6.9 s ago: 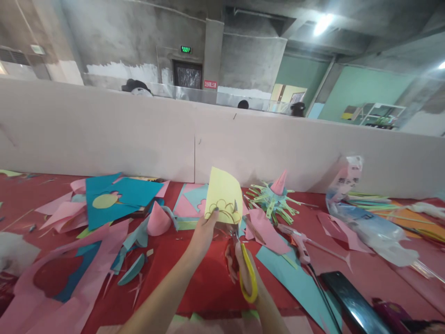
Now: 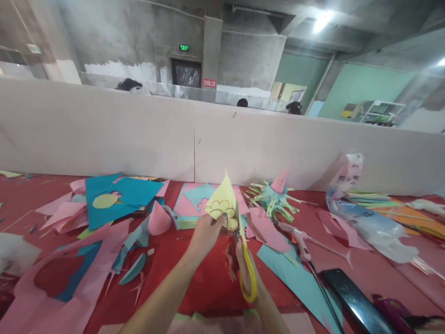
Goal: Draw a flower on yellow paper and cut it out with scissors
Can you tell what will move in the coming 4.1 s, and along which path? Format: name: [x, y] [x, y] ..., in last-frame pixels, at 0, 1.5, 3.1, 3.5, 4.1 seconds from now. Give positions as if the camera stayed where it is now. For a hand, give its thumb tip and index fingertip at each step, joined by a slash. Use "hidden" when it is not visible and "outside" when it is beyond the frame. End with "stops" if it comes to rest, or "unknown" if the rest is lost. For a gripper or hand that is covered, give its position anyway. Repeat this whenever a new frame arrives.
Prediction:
yellow paper with flower drawing: [223, 203] [196, 188] [235, 203] [235, 203] [236, 207]
left hand: [227, 215]/[232, 221] [191, 193]/[194, 195] [222, 213]/[222, 224] [224, 213]/[225, 218] [220, 213]/[221, 223]

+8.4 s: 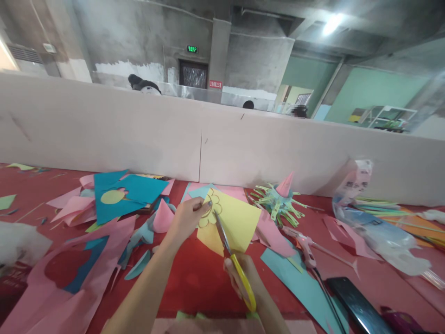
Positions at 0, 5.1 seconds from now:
yellow paper with flower drawing: [228, 221] [236, 209]
yellow-handled scissors: [232, 258] [242, 254]
left hand: [209, 204]/[197, 213] [227, 214]/[228, 228]
right hand: [225, 256]/[229, 271] [239, 244]/[230, 258]

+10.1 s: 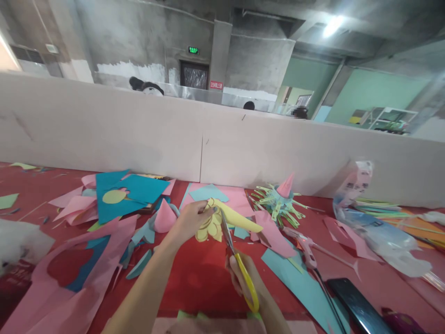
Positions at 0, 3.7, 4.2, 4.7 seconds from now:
left hand: [215, 208]/[202, 215] [215, 212]/[207, 222] [213, 210]/[207, 219] [223, 213]/[216, 221]

